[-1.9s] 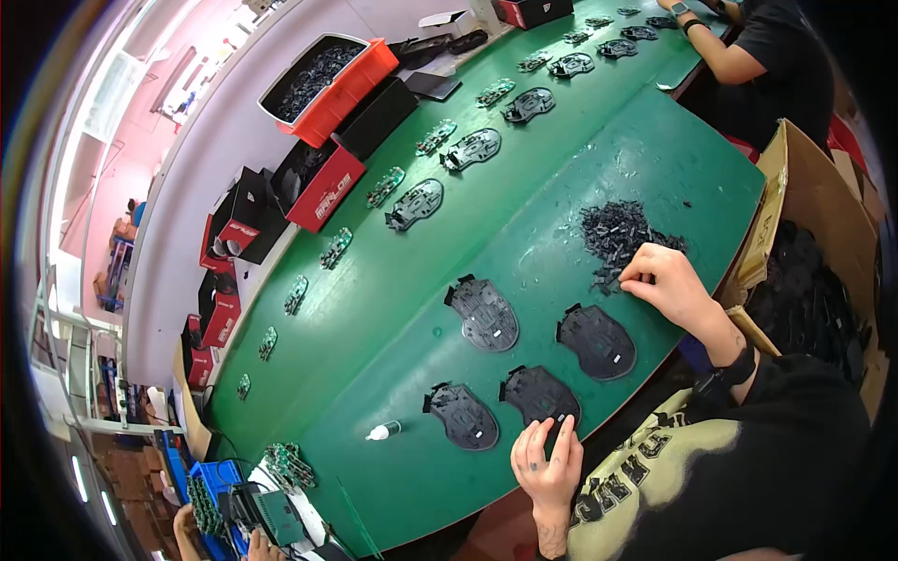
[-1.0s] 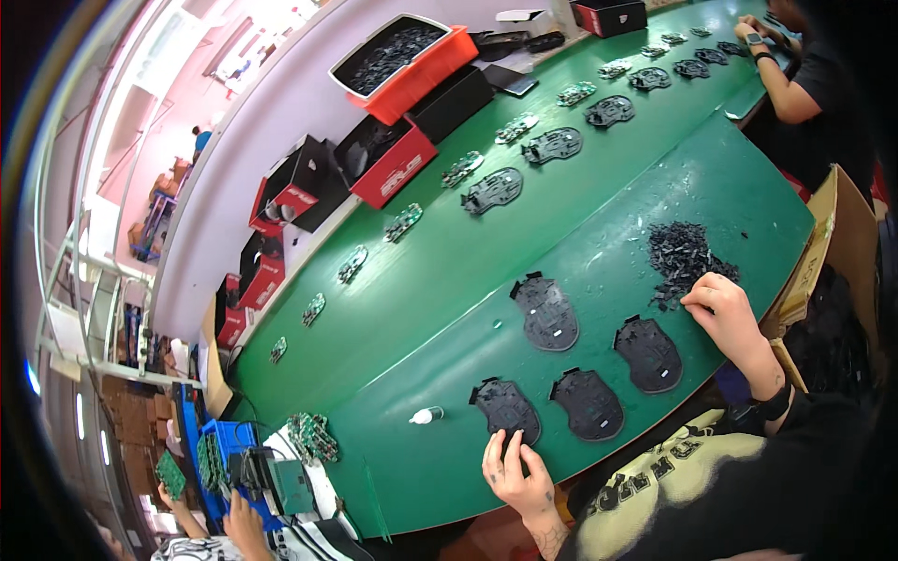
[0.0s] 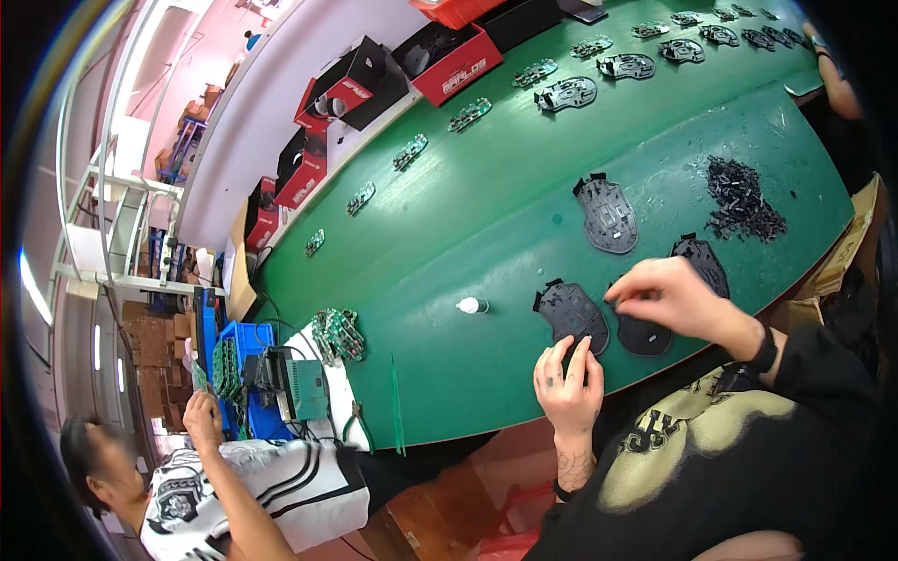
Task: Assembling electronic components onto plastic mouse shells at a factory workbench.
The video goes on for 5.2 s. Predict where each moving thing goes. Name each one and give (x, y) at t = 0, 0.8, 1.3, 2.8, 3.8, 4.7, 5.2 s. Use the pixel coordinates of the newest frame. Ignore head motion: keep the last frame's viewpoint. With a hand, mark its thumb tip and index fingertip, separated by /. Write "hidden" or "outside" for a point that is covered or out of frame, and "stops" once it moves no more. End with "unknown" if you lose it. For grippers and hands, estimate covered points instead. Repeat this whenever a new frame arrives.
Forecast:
small white glue bottle: (473, 306) (473, 306) (473, 306) (658, 207) (648, 215) (617, 318) (689, 299)
left hand: (586, 354)/(585, 339) (600, 355)/(599, 339) (597, 353)/(596, 339) (598, 264)/(607, 239) (596, 264)/(606, 243) unknown
right hand: (625, 310)/(620, 299) (619, 328)/(618, 322) (612, 321)/(608, 312) (646, 202)/(651, 212) (642, 224)/(650, 226) (607, 344)/(619, 324) (677, 318)/(690, 307)

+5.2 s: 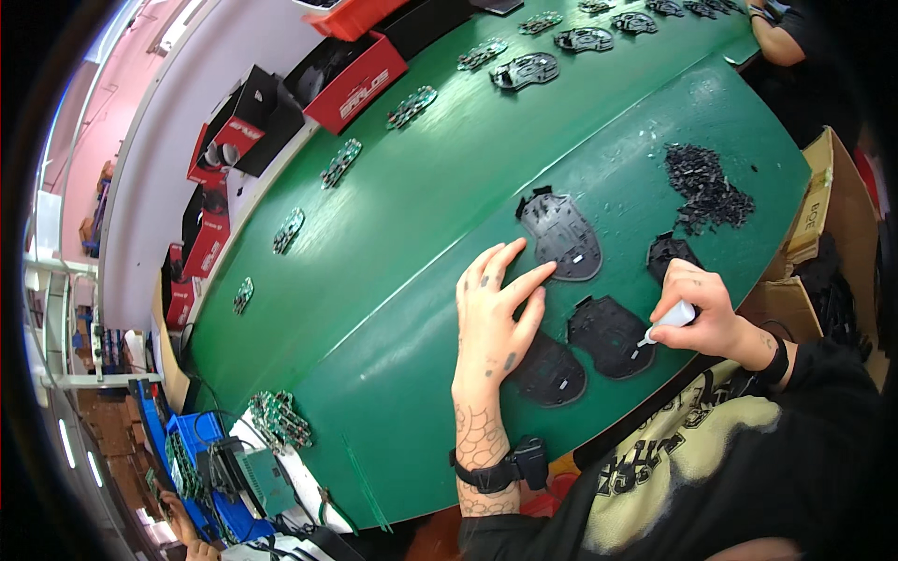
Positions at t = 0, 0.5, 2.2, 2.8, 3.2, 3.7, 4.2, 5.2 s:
black plastic mouse shell: (549, 372) (549, 372) (549, 372) (549, 372) (549, 372) (536, 371) (551, 324) (512, 129)
small white glue bottle: (672, 321) (667, 330) (663, 283) (433, 364) (432, 366) (441, 362) stops
tiny black plastic part: hidden hidden hidden hidden hidden (689, 166) (631, 199) hidden
left hand: (538, 294)/(550, 267) (538, 292)/(550, 267) (514, 326)/(496, 296) (434, 361)/(422, 351) (445, 365)/(416, 354) (517, 374)/(495, 362) (515, 321)/(474, 305) (517, 241)/(475, 213)
right hand: (651, 335)/(664, 321) (644, 349)/(658, 333) (664, 278)/(647, 281) (713, 167)/(711, 163) (696, 188)/(695, 184) (695, 173)/(692, 168) (644, 201)/(632, 197) (506, 112)/(497, 106)

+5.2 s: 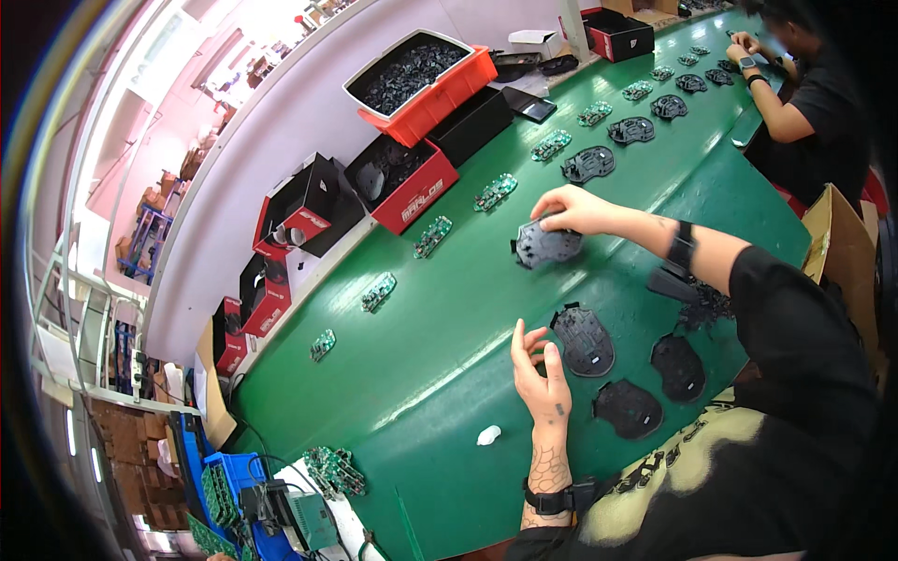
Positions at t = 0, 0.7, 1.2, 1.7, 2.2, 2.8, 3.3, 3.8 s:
black plastic mouse shell: (547, 244) (554, 199) stops
black plastic mouse shell: (582, 339) (582, 339) (578, 345) (579, 328) (571, 316) (586, 327) (509, 239) (479, 254)
left hand: (550, 345)/(517, 321) (566, 349)/(549, 320) (560, 341)/(538, 313) (564, 334)/(534, 312) (561, 339)/(528, 310) (574, 347)/(548, 310) (625, 358)/(625, 329) (660, 379)/(658, 354)
right hand: (542, 228)/(535, 220) (600, 145)/(576, 153) (742, 263)/(745, 250) (748, 233)/(743, 228) (607, 271)/(604, 267) (588, 311)/(579, 304) (501, 225)/(495, 216) (473, 246)/(476, 233)

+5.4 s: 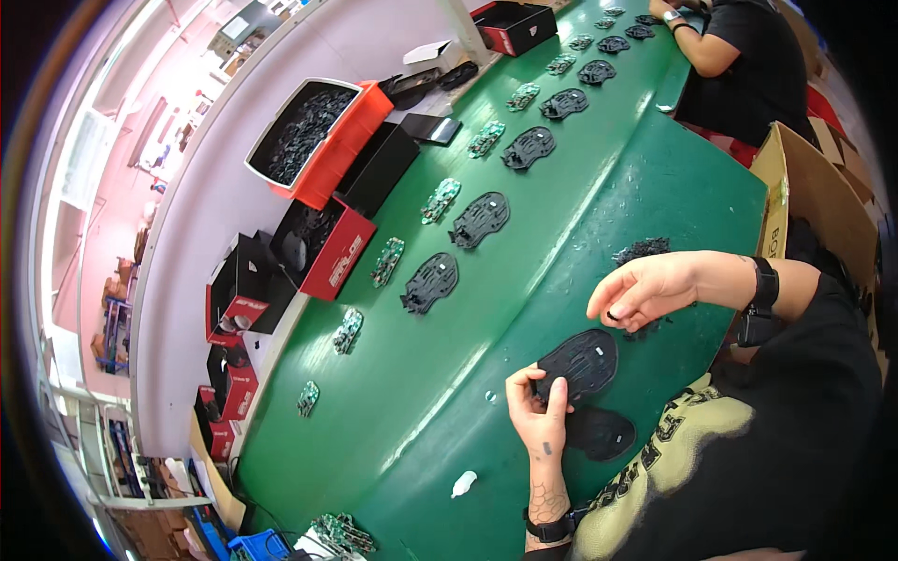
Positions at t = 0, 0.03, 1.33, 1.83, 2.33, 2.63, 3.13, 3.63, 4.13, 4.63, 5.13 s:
black plastic mouse shell: (575, 366) (576, 366) (482, 362) (383, 355) (389, 338) stops
black plastic mouse shell: (600, 433) (600, 433) (600, 433) (600, 433) (600, 433) (600, 433) (600, 433) (600, 433) (593, 437) (570, 437) (546, 365)
left hand: (557, 378)/(537, 371) (560, 378)/(540, 371) (458, 409)/(454, 377) (481, 382)/(499, 356) (492, 380)/(505, 362) (504, 375)/(511, 362) (508, 379)/(514, 365) (535, 383)/(523, 371) (585, 431)/(559, 410) (550, 440)/(529, 430) (527, 371)/(494, 353)
right hand: (612, 316)/(595, 319) (609, 315)/(590, 319) (488, 339)/(478, 334) (388, 333)/(381, 327) (360, 269)/(360, 251) (435, 134)/(438, 108) (429, 140)/(424, 116) (457, 150)/(437, 132) (677, 285)/(659, 260) (646, 291)/(639, 282) (636, 329)/(633, 325)

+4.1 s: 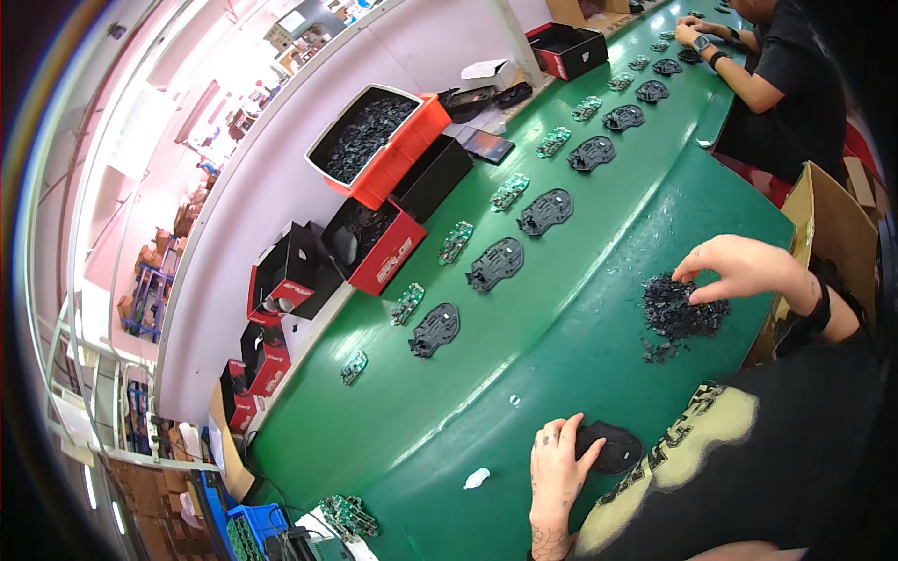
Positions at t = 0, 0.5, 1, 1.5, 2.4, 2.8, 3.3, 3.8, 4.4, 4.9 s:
black plastic mouse shell: (608, 447) (586, 445) (572, 372) (565, 377) (595, 352) (598, 288) (403, 349) (419, 344) (406, 366) (403, 372)
left hand: (600, 440)/(579, 417) (567, 446)/(548, 434) (554, 376)/(525, 357) (553, 383)/(532, 362) (579, 363)/(557, 337) (588, 334)/(550, 308) (604, 329)/(608, 312) (580, 338)/(594, 325) (552, 358)/(581, 329) (546, 373)/(579, 341)
right hand: (697, 305)/(683, 282) (669, 311)/(664, 302) (657, 347)/(655, 343) (630, 363)/(624, 357) (606, 323)/(585, 309) (607, 259)/(595, 256) (401, 321)/(404, 319) (411, 329)/(408, 320) (403, 350)/(404, 339) (383, 349)/(360, 318)

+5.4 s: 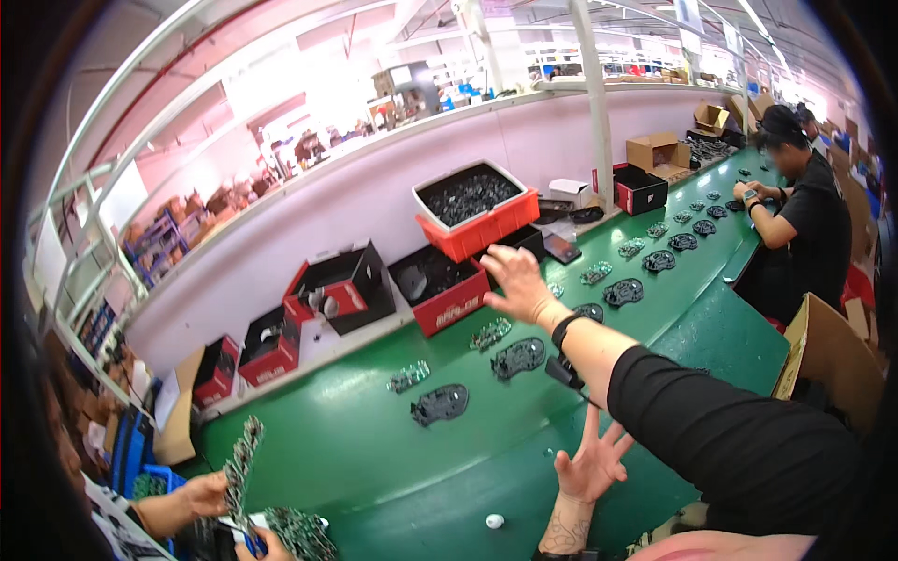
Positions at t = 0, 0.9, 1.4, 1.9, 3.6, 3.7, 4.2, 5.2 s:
bunch of black mouse shells: hidden hidden hidden hidden hidden hidden (811, 423) (847, 367)
left hand: (553, 458)/(597, 398) (525, 487)/(570, 410) (362, 482)/(379, 452) (307, 416)/(309, 415) (499, 451)/(511, 458) (500, 449)/(512, 458) stops
right hand: (486, 302)/(486, 261) (572, 254)/(590, 274) (719, 218)/(718, 246) (826, 356)/(823, 384) (790, 424)/(802, 432) (794, 418)/(804, 426) (816, 390)/(817, 400) (860, 349)/(853, 341)

